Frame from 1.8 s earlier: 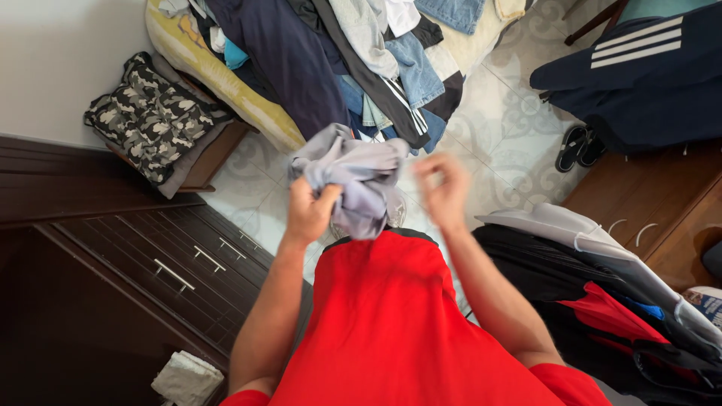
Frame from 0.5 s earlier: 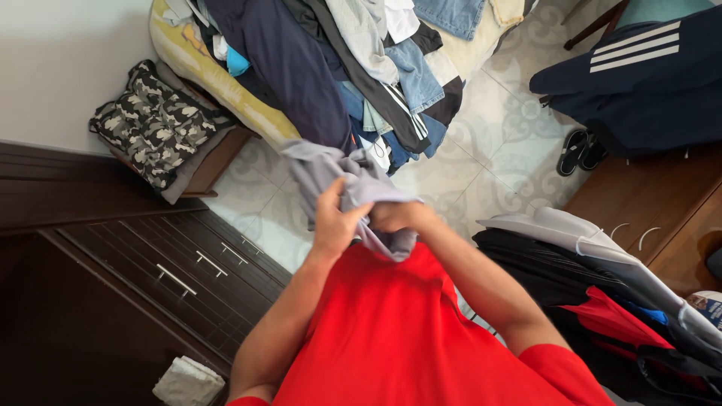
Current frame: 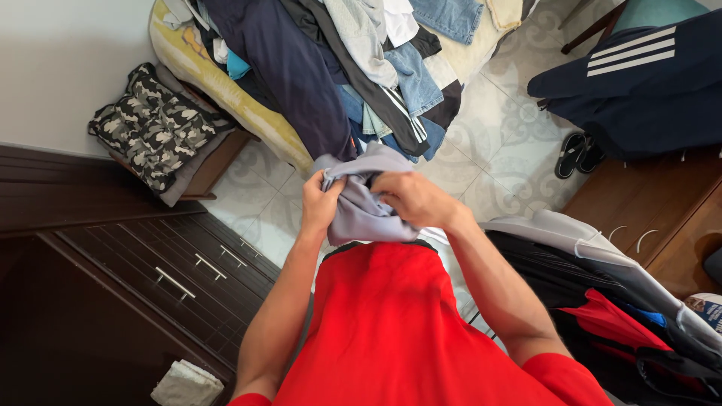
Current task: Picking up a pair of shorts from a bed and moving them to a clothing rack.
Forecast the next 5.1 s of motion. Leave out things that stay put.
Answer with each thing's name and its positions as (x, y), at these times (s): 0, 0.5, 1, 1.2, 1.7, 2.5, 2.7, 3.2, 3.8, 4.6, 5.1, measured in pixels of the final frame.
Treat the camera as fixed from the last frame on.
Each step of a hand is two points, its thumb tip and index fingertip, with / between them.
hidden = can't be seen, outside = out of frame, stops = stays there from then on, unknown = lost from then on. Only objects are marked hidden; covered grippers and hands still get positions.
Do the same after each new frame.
lavender-grey shorts: (364, 196) (380, 183) (380, 185) (385, 191) (395, 190) (383, 180) (369, 177) (372, 182) (340, 179) (400, 128) (339, 44)
left hand: (345, 177)/(343, 176) (387, 206)/(386, 189) (380, 198)/(378, 176) (375, 194)/(377, 177) (376, 186)/(376, 166) (357, 179)/(360, 173) (358, 182)/(364, 173) (363, 196)/(354, 172) (329, 177)/(330, 163) (332, 94)/(333, 91) (399, 126)/(387, 115)
right hand: (385, 202)/(374, 194) (382, 216)/(369, 203) (381, 212)/(372, 202) (383, 210)/(377, 201) (384, 210)/(383, 204) (374, 224)/(377, 213) (383, 204)/(381, 193) (409, 169)/(406, 165) (366, 216)/(355, 212) (432, 179)/(453, 131) (424, 139)/(413, 130)

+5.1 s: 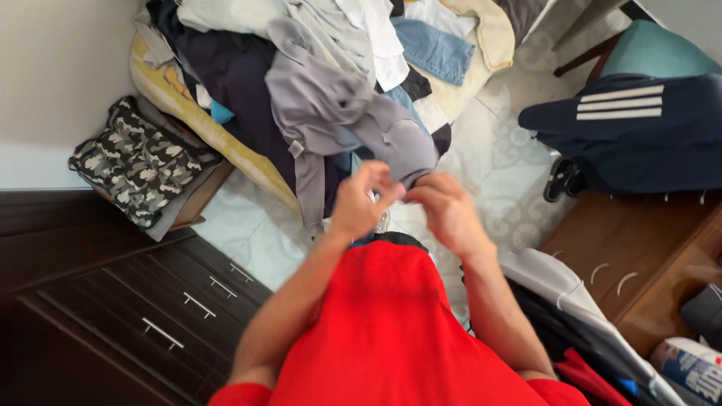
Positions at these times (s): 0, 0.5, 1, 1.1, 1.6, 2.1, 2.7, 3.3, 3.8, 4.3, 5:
lavender-grey shorts: (338, 113) (323, 112) (321, 111) (320, 107) (327, 116) stops
left hand: (399, 187)/(387, 174) (356, 184)/(345, 184) (356, 194)/(353, 200) (357, 196)/(355, 200) (366, 240)/(361, 237) (332, 192)/(330, 197) (334, 201)/(342, 201) (325, 200)/(341, 190) (348, 220)/(337, 188) (325, 207)/(325, 193) (334, 200)/(341, 190)
right hand: (422, 204)/(412, 197) (392, 211)/(381, 205) (379, 227)/(356, 212) (362, 210)/(355, 200) (356, 219)/(352, 214) (346, 229)/(342, 219) (331, 225)/(346, 207) (358, 222)/(358, 208) (350, 225)/(351, 221) (349, 223)/(354, 210) (339, 225)/(346, 189)

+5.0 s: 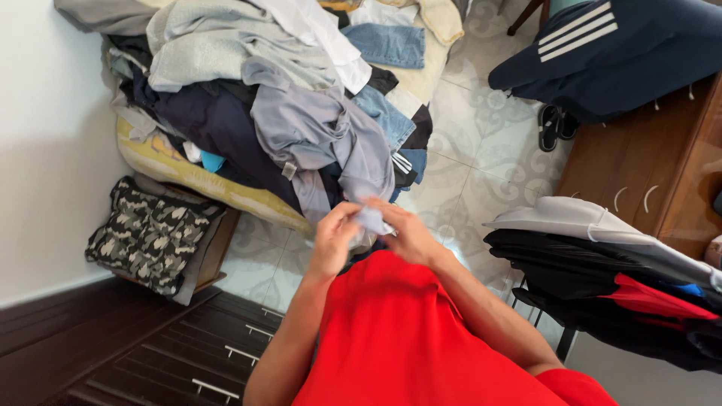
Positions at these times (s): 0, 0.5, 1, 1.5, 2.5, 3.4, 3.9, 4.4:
lavender-grey shorts: (327, 141) (350, 171) (426, 181) (440, 169) (430, 159) (345, 174) (355, 203) (358, 190)
left hand: (356, 220)/(359, 209) (370, 190)/(372, 188) (407, 215)/(409, 184) (343, 202)/(334, 185) (343, 198)/(330, 185) (345, 197)/(343, 201) (319, 201)/(325, 189) (333, 216)/(327, 207)
right hand: (370, 243)/(367, 206) (609, 188)/(623, 171) (446, 159)/(446, 155) (518, 152)/(493, 139) (488, 147)/(466, 133) (350, 235)/(338, 230) (353, 214)/(346, 209) (381, 167)/(378, 166)

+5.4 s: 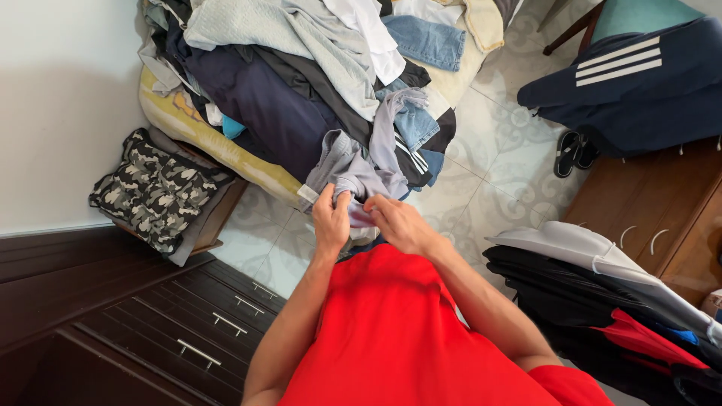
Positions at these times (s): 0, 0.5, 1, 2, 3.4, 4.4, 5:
lavender-grey shorts: (361, 171) (363, 174) (367, 176) (372, 172) (386, 185) (374, 163) (376, 176)
left hand: (344, 188)/(344, 197) (370, 202)/(367, 212) (342, 182)/(330, 176) (369, 201)/(369, 198) (364, 214)/(359, 185) (388, 187)/(386, 182) (353, 177)/(358, 171)
right hand: (375, 215)/(370, 209) (375, 237)/(373, 233) (392, 202)/(384, 195) (417, 209)/(411, 194) (403, 202)/(395, 183) (397, 208)/(397, 185) (386, 207)/(385, 198)

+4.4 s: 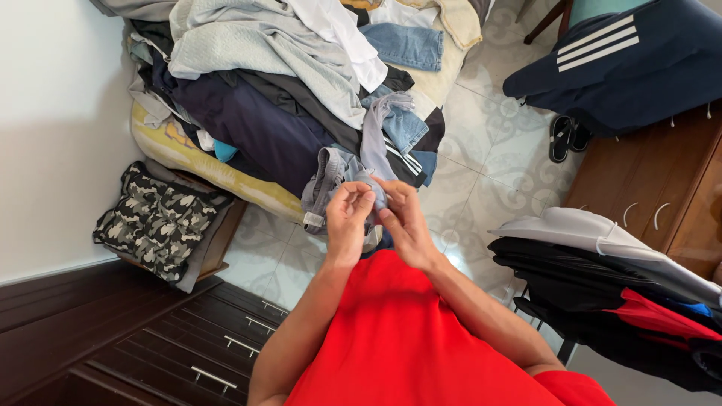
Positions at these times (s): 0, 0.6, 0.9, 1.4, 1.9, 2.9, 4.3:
lavender-grey shorts: (354, 171) (358, 184) (360, 177) (363, 183) (359, 181) (361, 189) (381, 175)
left hand: (371, 194)/(369, 189) (335, 188)/(340, 182) (374, 204)/(362, 192) (364, 205)/(364, 197) (347, 200)/(346, 190) (339, 196)/(343, 204) (335, 205)/(322, 193)
right hand: (381, 214)/(378, 191) (371, 213)/(369, 205) (380, 200)/(382, 203) (396, 186)/(402, 184) (389, 199)/(388, 189) (413, 198)/(409, 179) (386, 197)/(394, 173)

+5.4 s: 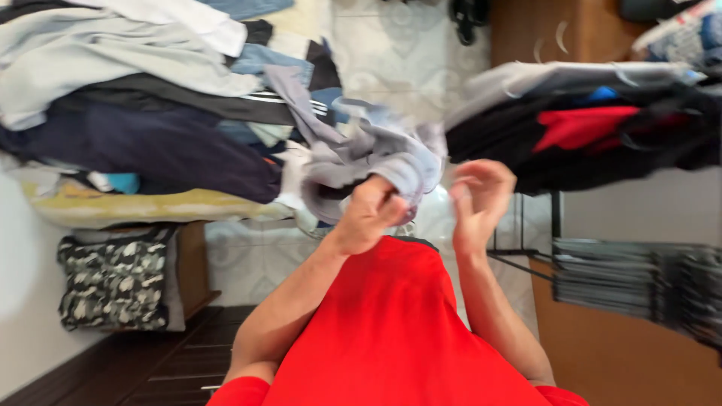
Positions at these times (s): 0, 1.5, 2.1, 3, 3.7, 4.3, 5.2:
lavender-grey shorts: (370, 158) (501, 223) (460, 229) (492, 203) (449, 198) (458, 226) (551, 215)
left hand: (400, 199)/(406, 197) (410, 192)/(422, 192) (403, 177)/(408, 188) (397, 155)/(390, 156) (360, 155)/(378, 140) (364, 184)/(379, 187) (525, 234)/(532, 210)
right hand: (454, 186)/(480, 167) (589, 235)/(602, 229) (536, 239)/(529, 242) (617, 221)/(618, 209) (546, 200)/(539, 191) (565, 223)/(557, 224) (598, 288)/(616, 285)

